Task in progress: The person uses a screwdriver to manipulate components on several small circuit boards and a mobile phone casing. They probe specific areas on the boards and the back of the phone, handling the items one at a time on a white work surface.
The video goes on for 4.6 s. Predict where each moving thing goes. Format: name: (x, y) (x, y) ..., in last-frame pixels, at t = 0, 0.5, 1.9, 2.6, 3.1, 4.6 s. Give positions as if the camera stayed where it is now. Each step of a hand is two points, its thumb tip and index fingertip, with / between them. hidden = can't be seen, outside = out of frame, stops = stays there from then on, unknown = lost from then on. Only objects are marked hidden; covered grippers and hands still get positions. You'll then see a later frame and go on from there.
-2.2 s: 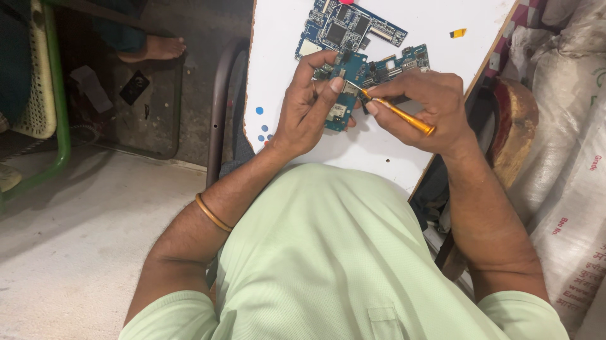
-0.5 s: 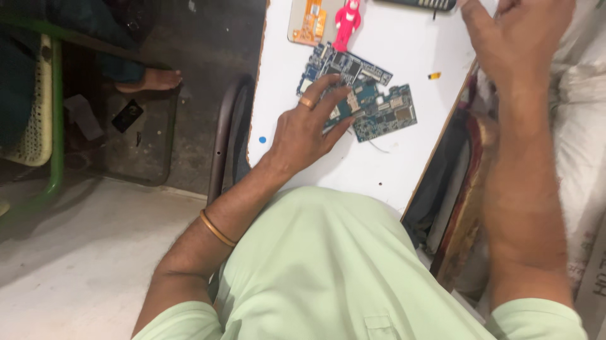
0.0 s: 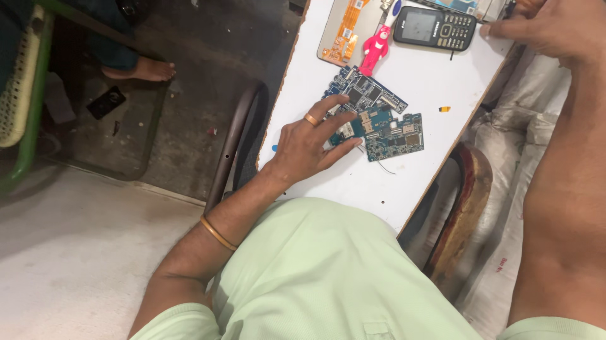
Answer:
orange precision screwdriver: (516, 6) (564, 39) (399, 166) (408, 184) (382, 151) (364, 180)
grey and black phone casing: (492, 9) (517, 25) (341, 138) (317, 144) (328, 151) (321, 100)
left hand: (358, 142)/(351, 116) (356, 138)/(353, 116) (329, 139)/(364, 109) (309, 99)/(359, 91) (326, 99)/(370, 103) (292, 105)/(334, 76)
right hand: (489, 25)/(532, 35) (518, 60)/(531, 46) (369, 170)/(362, 177) (399, 176)/(375, 174) (369, 152)/(373, 127) (352, 179)/(346, 171)

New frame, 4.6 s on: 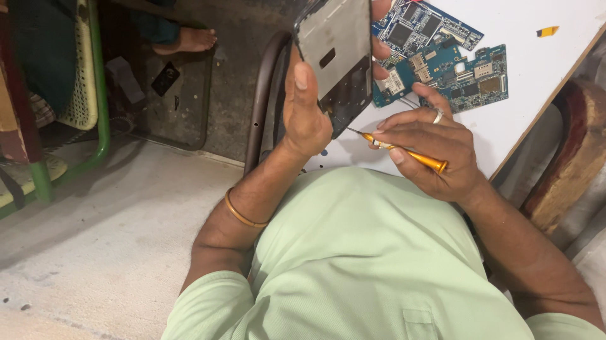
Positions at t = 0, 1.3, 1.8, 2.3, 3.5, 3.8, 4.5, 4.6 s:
orange precision screwdriver: (402, 151) (414, 150) (410, 152) (420, 140) (445, 127) (414, 152) (402, 167) (404, 167)
grey and black phone casing: (336, 61) (337, 69) (339, 75) (370, 95) (389, 109) (360, 75) (342, 62) (350, 65)
left hand: (296, 75)/(356, 26) (288, 50)/(348, 16) (297, 52)/(354, 22) (344, 68)/(370, 27) (374, 86)/(389, 44) (333, 69)/(354, 21) (312, 81)/(325, 9) (321, 91)/(326, 13)
right hand: (388, 151)/(380, 141) (402, 139)/(398, 128) (400, 138)/(396, 127) (408, 126)/(406, 112) (430, 114)/(426, 105) (404, 138)/(399, 130) (391, 155)/(385, 150) (391, 157)/(385, 153)

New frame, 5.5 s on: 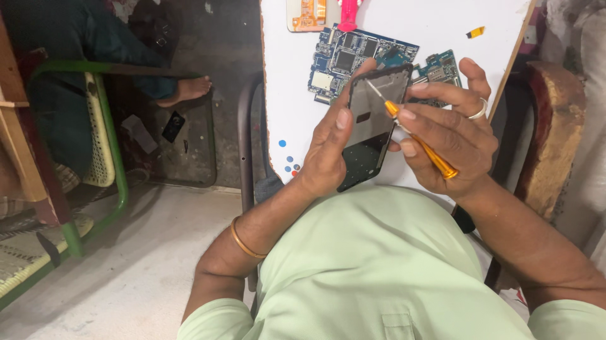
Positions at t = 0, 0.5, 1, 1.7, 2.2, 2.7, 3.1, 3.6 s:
orange precision screwdriver: (415, 134) (426, 117) (429, 110) (381, 150) (377, 157) (377, 174) (374, 183) (395, 161)
grey and black phone casing: (372, 125) (365, 121) (353, 119) (298, 86) (281, 86) (293, 85) (340, 93) (374, 117)
left hand: (342, 111)/(367, 68) (337, 110)/(359, 61) (322, 107)/(345, 57) (255, 83)/(273, 29) (242, 98)/(255, 37) (265, 115)/(265, 39) (288, 63)/(355, 50) (346, 85)/(380, 62)
right hand: (400, 137)/(400, 117) (412, 121)/(411, 101) (415, 108)/(414, 90) (372, 145)/(366, 132) (368, 151)/(361, 141) (364, 172)/(357, 165) (361, 188)/(353, 174) (376, 170)/(373, 154)

